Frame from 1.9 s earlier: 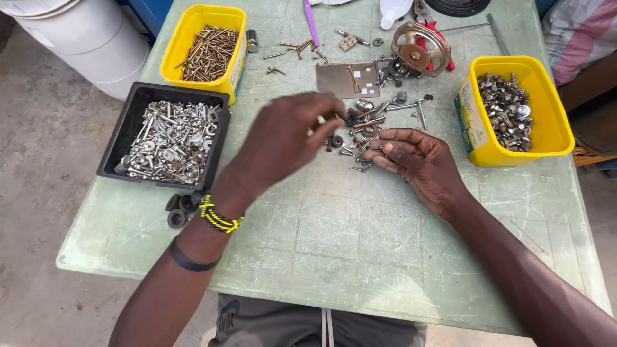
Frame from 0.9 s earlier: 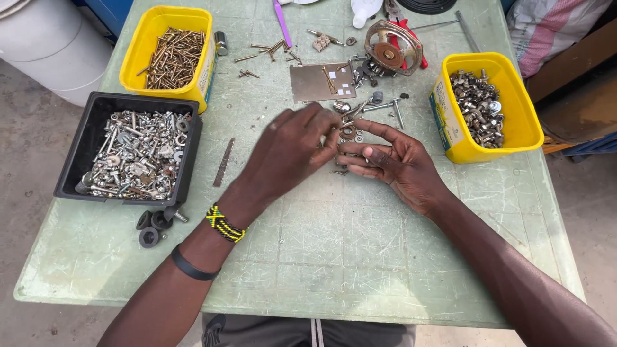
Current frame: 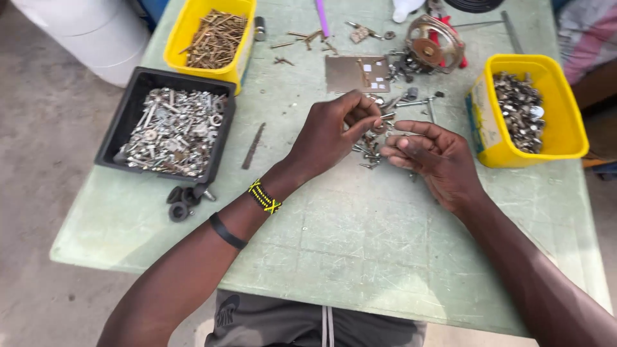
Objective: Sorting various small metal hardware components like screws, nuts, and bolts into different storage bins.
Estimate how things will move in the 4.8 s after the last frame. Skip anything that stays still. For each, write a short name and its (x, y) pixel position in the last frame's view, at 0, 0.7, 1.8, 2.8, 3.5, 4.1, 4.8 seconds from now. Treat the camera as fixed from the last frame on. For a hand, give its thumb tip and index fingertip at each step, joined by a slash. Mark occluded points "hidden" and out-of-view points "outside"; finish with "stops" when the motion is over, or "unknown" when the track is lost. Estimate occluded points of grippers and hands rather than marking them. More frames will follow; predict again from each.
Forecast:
left hand: (376, 122)/(379, 114) (338, 122)/(340, 108) (321, 92)/(318, 69) (353, 126)/(349, 123) (340, 119)/(347, 111) (363, 124)/(373, 116) (360, 115)/(372, 111)
right hand: (402, 145)/(398, 125) (223, 93)/(212, 60) (244, 52)/(230, 41) (372, 149)/(366, 144) (368, 158)/(360, 142) (386, 138)/(377, 129) (388, 137)/(384, 126)

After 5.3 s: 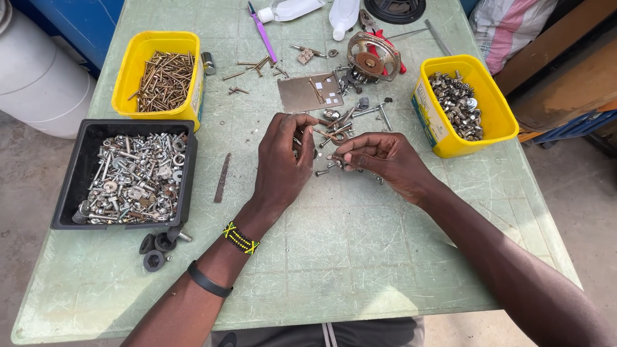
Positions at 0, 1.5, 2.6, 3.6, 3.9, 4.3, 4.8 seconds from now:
left hand: (307, 127)/(313, 122) (87, 182)/(93, 176) (328, 127)/(344, 121) (338, 138)/(353, 126) (344, 156)/(346, 141) (335, 128)/(342, 120) (299, 115)/(319, 99)
right hand: (346, 158)/(339, 149) (345, 161)/(337, 148) (363, 129)/(361, 117) (354, 86)/(348, 76) (249, 35)/(239, 29) (223, 124)/(212, 121) (301, 128)/(290, 123)

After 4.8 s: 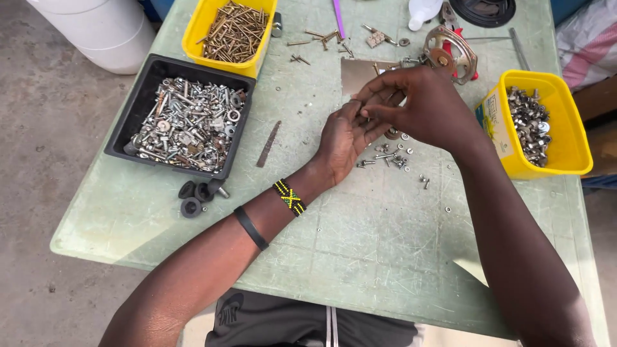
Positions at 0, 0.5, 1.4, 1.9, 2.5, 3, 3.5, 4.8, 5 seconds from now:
small silver fastener: hidden hidden hidden hidden hidden hidden hidden (351, 86) (286, 57)
left hand: (365, 98)/(388, 86) (363, 105)/(379, 91) (374, 129)/(379, 132) (372, 120)/(366, 111) (366, 89)/(368, 126) (357, 88)/(380, 104) (366, 124)/(372, 121) (368, 103)/(379, 87) (365, 100)/(371, 81)
right hand: (367, 111)/(358, 103) (385, 98)/(376, 86) (274, 184)/(266, 171) (274, 113)/(262, 99) (368, 117)/(369, 89) (364, 95)/(366, 88) (249, 83)/(232, 37) (347, 86)/(367, 67) (256, 67)/(283, 55)

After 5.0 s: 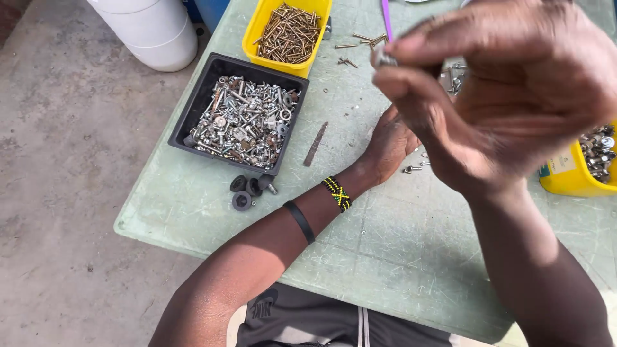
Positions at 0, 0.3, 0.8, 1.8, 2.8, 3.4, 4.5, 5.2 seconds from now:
left hand: (416, 104)/(423, 86) (400, 97)/(413, 83) (419, 105)/(426, 83) (425, 122)/(424, 127) (434, 104)/(422, 66) (406, 74)/(423, 61) (442, 176)/(446, 159) (404, 141)/(419, 136)
right hand: (354, 66)/(378, 56) (312, 51)/(306, 50) (421, 120)/(415, 106) outside/(416, 2) (432, 107)/(420, 101) (445, 27)/(447, 24) (472, 155)/(455, 147) (446, 177)/(434, 154)

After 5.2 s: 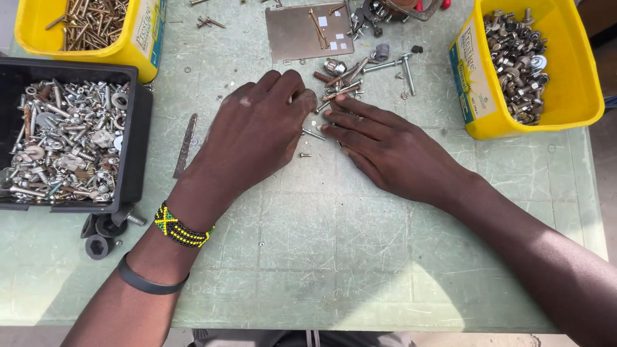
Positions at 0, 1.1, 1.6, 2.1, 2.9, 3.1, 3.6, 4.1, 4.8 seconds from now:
large rusty washer: (347, 107) (347, 107) (347, 107) (347, 107) (353, 119) (362, 116) (377, 108) (394, 98) (394, 98)
left hand: (288, 115)/(300, 107) (316, 135)/(323, 132) (320, 142)/(324, 146) (330, 149)/(337, 151) (334, 167)/(323, 147) (333, 159)/(325, 150) (336, 145)/(325, 145) (333, 147)/(342, 131) (340, 139)/(349, 127)
right hand: (341, 153)/(320, 127) (378, 104)/(362, 95) (376, 117)/(368, 108) (368, 127)/(356, 125) (349, 129)/(350, 107) (356, 131)/(352, 111) (387, 104)/(380, 97) (405, 141)/(358, 138) (380, 167)/(360, 136)

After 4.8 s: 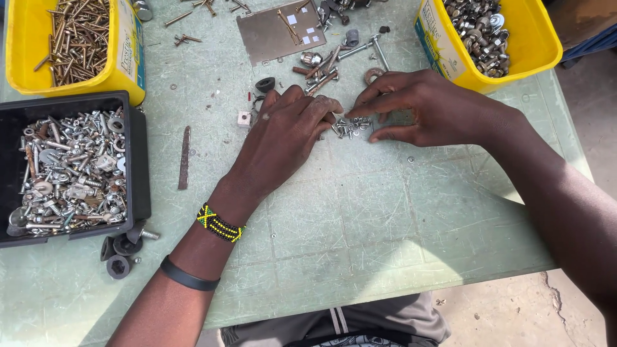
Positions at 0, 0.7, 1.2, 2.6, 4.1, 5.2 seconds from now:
handful of small silver screws: hidden hidden (294, 106) (280, 103) stops
left hand: (330, 124)/(336, 111) (330, 124)/(328, 95) (319, 108)/(315, 89) (262, 72)/(288, 64) (263, 74)/(296, 68) (272, 77)/(301, 72)
right hand: (371, 142)/(348, 117) (337, 139)/(328, 130) (340, 132)/(332, 130) (282, 104)/(250, 97) (332, 131)/(319, 131) (351, 131)/(340, 137)

